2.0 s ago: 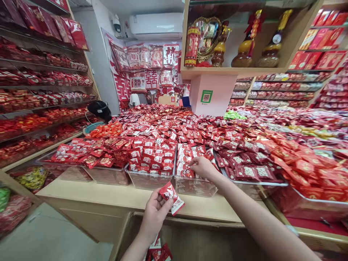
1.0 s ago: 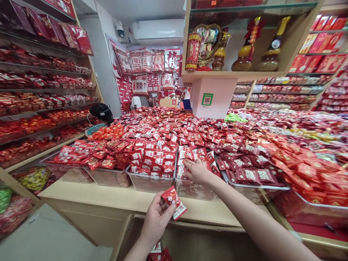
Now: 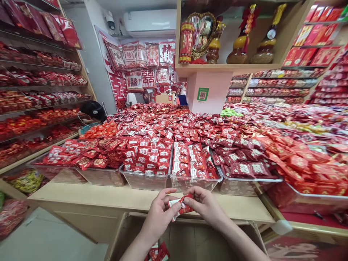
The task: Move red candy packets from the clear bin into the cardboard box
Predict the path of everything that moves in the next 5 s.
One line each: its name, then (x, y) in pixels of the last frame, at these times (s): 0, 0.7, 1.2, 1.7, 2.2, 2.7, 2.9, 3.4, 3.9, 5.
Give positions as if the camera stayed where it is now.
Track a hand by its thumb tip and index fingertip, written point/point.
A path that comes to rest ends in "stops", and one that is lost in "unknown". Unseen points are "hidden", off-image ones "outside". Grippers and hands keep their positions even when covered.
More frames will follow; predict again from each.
red and white candy packet: (181, 206) (184, 168) (180, 170) (178, 170) (181, 170) stops
red and white candy packet: hidden hidden hidden hidden hidden hidden hidden (173, 250) (183, 194) (186, 198)
red and white candy packet: hidden hidden hidden hidden hidden hidden hidden hidden (188, 208) (189, 216)
red and white candy packet: hidden hidden hidden hidden hidden hidden hidden hidden (177, 221) (177, 230)
left hand: (180, 201)/(176, 190) (164, 198)/(165, 194) (165, 199)/(166, 197) (165, 200)/(167, 198) (163, 203)/(166, 203) outside/(166, 250) outside/(166, 259) (168, 256)/(175, 245) (182, 190)/(181, 185) (186, 200)/(181, 188)
right hand: (184, 199)/(186, 200) (187, 165)/(184, 167) (183, 169)/(179, 170) (178, 169)/(175, 170) (186, 168)/(182, 166) outside outside outside/(184, 253) (191, 198)/(192, 205) (194, 204)/(195, 189)

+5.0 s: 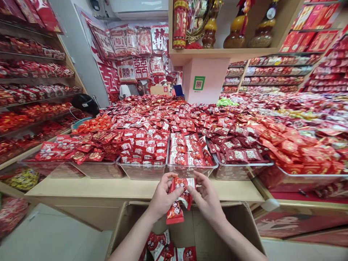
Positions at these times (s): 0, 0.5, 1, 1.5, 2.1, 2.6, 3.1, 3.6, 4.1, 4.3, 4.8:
red and white candy packet: (183, 184) (182, 185) (187, 142) (181, 148) (184, 149) (178, 148) stops
red and white candy packet: hidden hidden hidden hidden hidden (174, 188) (174, 173) (175, 182) (198, 158) (197, 160) (194, 159)
red and white candy packet: (185, 200) (189, 208) (187, 205) (187, 206) (186, 202) (184, 198) (180, 191) (185, 196) (183, 195) (185, 199) (184, 196)
red and white candy packet: (175, 213) (174, 219) (174, 218) (175, 219) (175, 216) (172, 212) (170, 205) (171, 209) (171, 210) stops
left hand: (182, 187)/(177, 176) (189, 192)/(191, 187) (184, 191)/(185, 188) (184, 192)/(185, 189) (181, 189)/(183, 187) (178, 184)/(179, 178) (174, 177)/(177, 175) (179, 182)/(181, 182) (177, 182)/(179, 180) (180, 185)/(181, 184) (177, 183)/(179, 182)
right hand: (190, 189)/(191, 176) (190, 190)/(191, 182) (189, 144)/(195, 144) (184, 149)/(187, 150) (187, 148)/(190, 151) (188, 143)/(189, 141) (184, 173)/(185, 168) (182, 178)/(186, 184) (203, 154)/(204, 152) (203, 156)/(202, 155) (198, 161)/(197, 162)

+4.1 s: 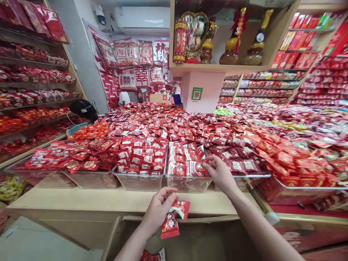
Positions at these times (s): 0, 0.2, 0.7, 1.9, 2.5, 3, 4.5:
red and white candy packet: (182, 209) (184, 214) (183, 210) (179, 201) (178, 191) (178, 197) (176, 163)
red and white candy packet: (170, 226) (172, 230) (172, 227) (168, 228) (170, 223) (168, 228) (169, 216)
left hand: (176, 194)/(177, 192) (179, 198)/(180, 196) (176, 195)/(178, 194) (176, 196)/(178, 194) (177, 194)/(181, 196) (180, 199)/(184, 197) (168, 191)/(168, 189)
right hand: (203, 165)/(204, 162) (202, 166)/(201, 165) (198, 172)/(196, 173) (181, 200)/(186, 207) (186, 200)/(180, 190) (183, 198)/(182, 195) (179, 167)/(176, 167)

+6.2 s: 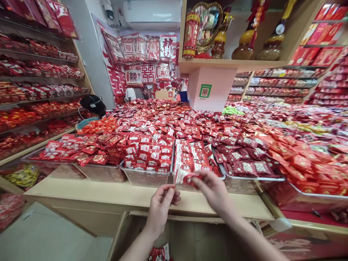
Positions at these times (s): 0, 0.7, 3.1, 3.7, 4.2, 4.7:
red and white candy packet: (188, 178) (184, 150) stops
red and white candy packet: hidden hidden hidden (209, 213) (204, 228) (198, 216)
red and white candy packet: hidden hidden hidden (200, 235) (187, 246) (187, 255)
left hand: (173, 192)/(175, 189) (179, 195)/(180, 193) outside (201, 238)/(204, 221) (196, 222)/(201, 236) (195, 222)/(199, 212)
right hand: (195, 179)/(194, 174) (189, 152)/(186, 153) outside (215, 208)/(213, 215) (207, 219)/(210, 227) (204, 249)/(192, 233)

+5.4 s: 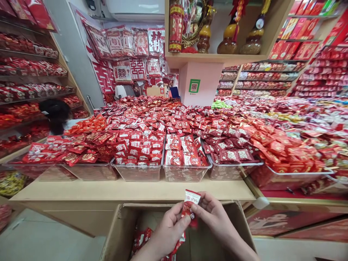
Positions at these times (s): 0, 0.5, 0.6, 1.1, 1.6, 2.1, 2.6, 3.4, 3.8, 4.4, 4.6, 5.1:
red and white candy packet: (191, 204) (193, 190) (200, 158) (192, 151) (190, 154) stops
red and white candy packet: (179, 240) (168, 221) (162, 216) (162, 217) (164, 209) (177, 187) (180, 183) (175, 185) (175, 186) (178, 187) stops
left hand: (190, 214)/(194, 202) (173, 199)/(178, 200) (169, 195)/(172, 196) (169, 195)/(173, 199) (162, 188)/(169, 191) (180, 184)/(177, 173) (180, 189)/(180, 184) (177, 185)/(173, 173) (176, 185)/(174, 176) (178, 188)/(177, 179) stops
right hand: (194, 205)/(194, 202) (199, 188)/(196, 187) (206, 161)/(203, 157) (198, 149)/(192, 148) (179, 180)/(181, 182) (181, 181)/(181, 183) (185, 179)/(186, 185) (183, 188)/(183, 183) (189, 134)/(186, 134) (187, 137)/(189, 138) (186, 137)/(189, 138) (186, 139)/(189, 141)

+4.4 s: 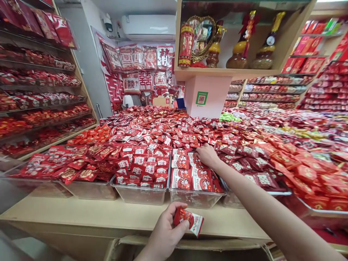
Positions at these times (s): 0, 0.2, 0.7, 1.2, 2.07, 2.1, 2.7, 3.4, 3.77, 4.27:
red and white candy packet: (189, 220) (188, 221) (189, 222) (186, 216) (184, 216) (184, 216) (188, 217) (185, 223) (180, 219) (201, 162)
left hand: (188, 221)/(188, 208) (189, 222)/(188, 208) (189, 223)/(188, 209) (185, 218)/(182, 202) (178, 211)/(179, 209) (177, 211)/(179, 210) (184, 220)/(181, 207) (182, 216)/(183, 211) (182, 217)/(178, 206) (182, 220)/(181, 211)
right hand: (196, 153)/(199, 154) (196, 153)/(199, 154) (195, 155)/(199, 157) (194, 169)/(194, 173) (192, 212)/(192, 218) (192, 212)/(191, 217) (188, 223)/(189, 216) (187, 221)/(189, 221) (187, 229)/(182, 214) (204, 167)/(202, 162)

